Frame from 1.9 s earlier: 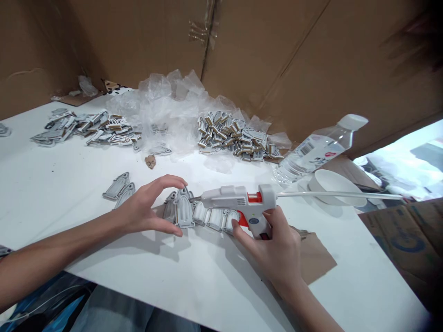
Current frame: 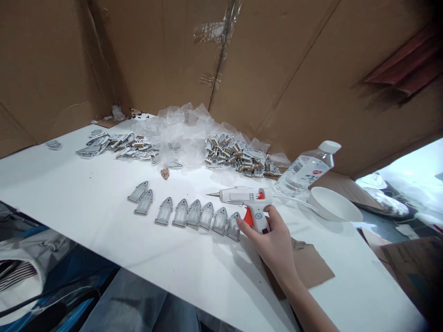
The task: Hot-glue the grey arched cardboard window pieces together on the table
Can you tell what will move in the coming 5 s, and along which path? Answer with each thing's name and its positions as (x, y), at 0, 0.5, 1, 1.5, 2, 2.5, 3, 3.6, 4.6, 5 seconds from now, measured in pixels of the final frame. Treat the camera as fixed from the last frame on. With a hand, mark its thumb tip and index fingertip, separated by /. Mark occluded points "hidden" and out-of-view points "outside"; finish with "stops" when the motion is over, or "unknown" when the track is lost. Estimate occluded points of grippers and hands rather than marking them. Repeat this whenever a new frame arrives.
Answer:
white hot glue gun with red trigger: (248, 200) (250, 200) (249, 200) (248, 199) (248, 200) (249, 200) (249, 200) (236, 209) (231, 212) (231, 211)
grey arched cardboard window piece: (144, 202) (144, 202) (144, 202) (144, 202) (144, 202) (144, 202) (171, 192) (192, 203) stops
right hand: (239, 217)/(259, 219) (240, 217)/(259, 219) (241, 216)/(259, 218) (241, 215)/(258, 218) (240, 216)/(258, 218) (239, 217)/(258, 219) (238, 218)/(259, 221) (233, 227)/(251, 227) (237, 232)/(244, 228) (228, 228)/(244, 226)

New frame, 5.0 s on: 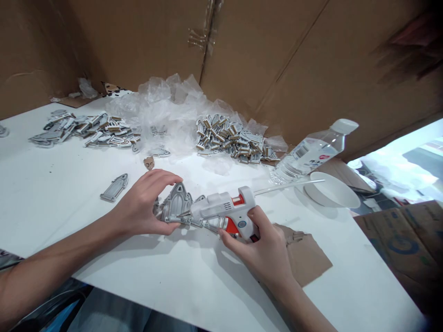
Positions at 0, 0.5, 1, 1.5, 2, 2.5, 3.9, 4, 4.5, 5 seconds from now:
white hot glue gun with red trigger: (228, 207) (231, 206) (235, 204) (231, 204) (229, 207) (231, 206) (236, 202) (241, 198) (249, 193) (247, 193)
grey arched cardboard window piece: (176, 203) (175, 200) (175, 201) (178, 219) (178, 218) (178, 218) (176, 201) (175, 201) (111, 150) (119, 214)
left hand: (175, 215)/(183, 184) (175, 212)/(181, 180) (177, 218)/(181, 182) (175, 235)/(182, 200) (177, 234)/(180, 203) (175, 234)/(181, 201) (177, 217)/(181, 183) (177, 217)/(181, 182) (128, 161)/(118, 132) (126, 223)/(137, 189)
right hand: (224, 227)/(243, 225) (228, 225)/(246, 223) (230, 224)/(252, 226) (228, 222)/(245, 220) (233, 223)/(245, 222) (231, 222)/(245, 220) (233, 222)/(251, 223) (234, 219)/(256, 222) (240, 213)/(261, 215) (239, 214)/(259, 213)

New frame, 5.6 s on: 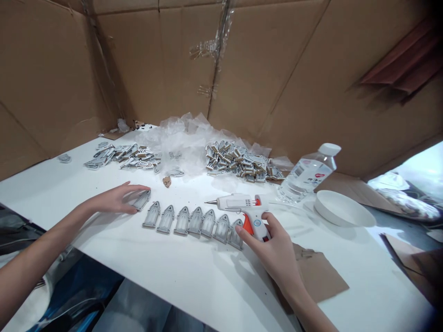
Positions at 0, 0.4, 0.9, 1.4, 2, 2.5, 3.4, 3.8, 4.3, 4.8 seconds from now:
white hot glue gun with red trigger: (246, 207) (244, 207) (245, 207) (249, 207) (235, 214) (239, 211) (238, 211) (234, 215) stops
grey arched cardboard window piece: (141, 199) (144, 199) (147, 198) (189, 191) (195, 208) stops
left hand: (137, 208)/(149, 189) (139, 209)/(155, 190) (143, 207)/(156, 189) (189, 204)/(191, 173) (192, 220)/(201, 195) (193, 221)/(196, 207) (194, 222)/(193, 208) (193, 224)/(194, 204) (193, 223)/(198, 201) (192, 222)/(198, 199)
right hand: (237, 223)/(257, 223) (237, 225)/(255, 225) (239, 226)/(256, 225) (241, 225)/(260, 228) (232, 232)/(247, 231) (235, 229)/(250, 231) (234, 230)/(250, 231) (232, 234)/(247, 233) (237, 237)/(248, 233) (241, 237)/(250, 235)

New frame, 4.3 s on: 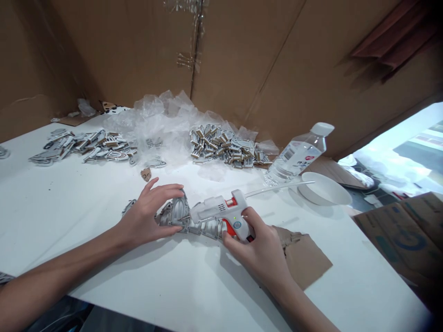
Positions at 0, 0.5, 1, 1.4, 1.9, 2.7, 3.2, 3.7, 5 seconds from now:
white hot glue gun with red trigger: (224, 209) (225, 208) (225, 208) (227, 207) (229, 205) (224, 209) (225, 209) (226, 207) (254, 192)
grey arched cardboard window piece: (178, 209) (177, 209) (176, 208) (175, 204) (176, 208) (180, 224) (180, 224) (179, 224) (143, 184)
left hand: (178, 222)/(182, 197) (177, 221)/(182, 195) (177, 220)/(181, 193) (176, 217)/(177, 189) (177, 222)/(179, 191) (181, 236)/(180, 201) (181, 236)/(180, 201) (180, 238)/(183, 199) (147, 201)/(151, 165)
right hand: (229, 231)/(241, 227) (233, 232)/(244, 229) (226, 230)/(238, 225) (226, 228)/(239, 224) (226, 226)/(244, 224) (230, 227)/(238, 223) (227, 227)/(238, 222) (228, 226)/(240, 221) (246, 211)/(257, 201)

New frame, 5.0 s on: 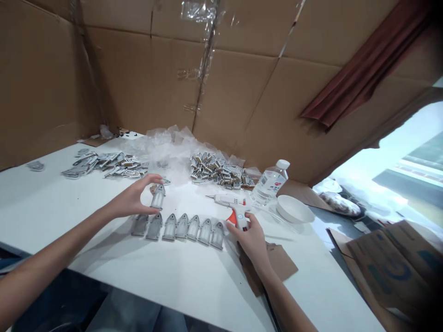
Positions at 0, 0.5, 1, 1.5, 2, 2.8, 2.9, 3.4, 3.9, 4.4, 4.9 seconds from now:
grey arched cardboard window piece: (159, 196) (121, 221) (137, 220) (139, 223) (149, 224) (150, 226) (150, 225) (165, 227) (167, 227) (172, 208) (208, 160)
grey arched cardboard window piece: (217, 235) (217, 235) (217, 235) (218, 234) (207, 230) (194, 220) (192, 219) (194, 221) (182, 225) hidden hidden
left hand: (160, 209)/(164, 183) (121, 232)/(130, 200) (137, 230)/(144, 201) (137, 235)/(150, 214) (146, 236)/(159, 210) (147, 237)/(161, 218) (146, 236)/(161, 217) (161, 239)/(176, 220) (164, 240)/(176, 219) (170, 218)/(179, 199) (212, 169)/(211, 155)
right hand: (230, 221)/(239, 215) (234, 222)/(241, 218) (233, 222)/(241, 218) (218, 249)/(214, 224) (203, 246)/(201, 219) (192, 236)/(191, 211) (192, 236)/(189, 211) (194, 237)/(192, 213) (180, 242)/(178, 218) (218, 186)/(217, 170) (229, 157)/(233, 155)

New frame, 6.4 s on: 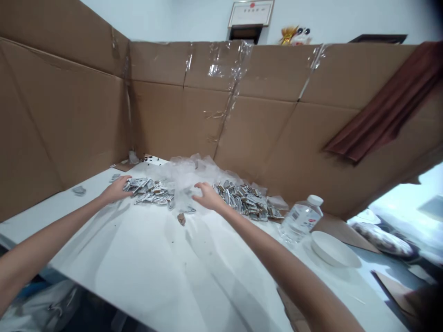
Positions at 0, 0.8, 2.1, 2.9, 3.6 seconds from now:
bunch of grey cardboard window frames: hidden (151, 187) (149, 186) (150, 184) (149, 173)
left hand: (132, 191)/(133, 178) (140, 194)/(156, 179) (140, 193)/(154, 178) (141, 190)/(154, 176) (143, 180)/(155, 166)
right hand: (194, 196)/(194, 187) (161, 197)/(155, 181) (152, 191)/(152, 180) (154, 192)/(154, 178) (152, 183)/(153, 168)

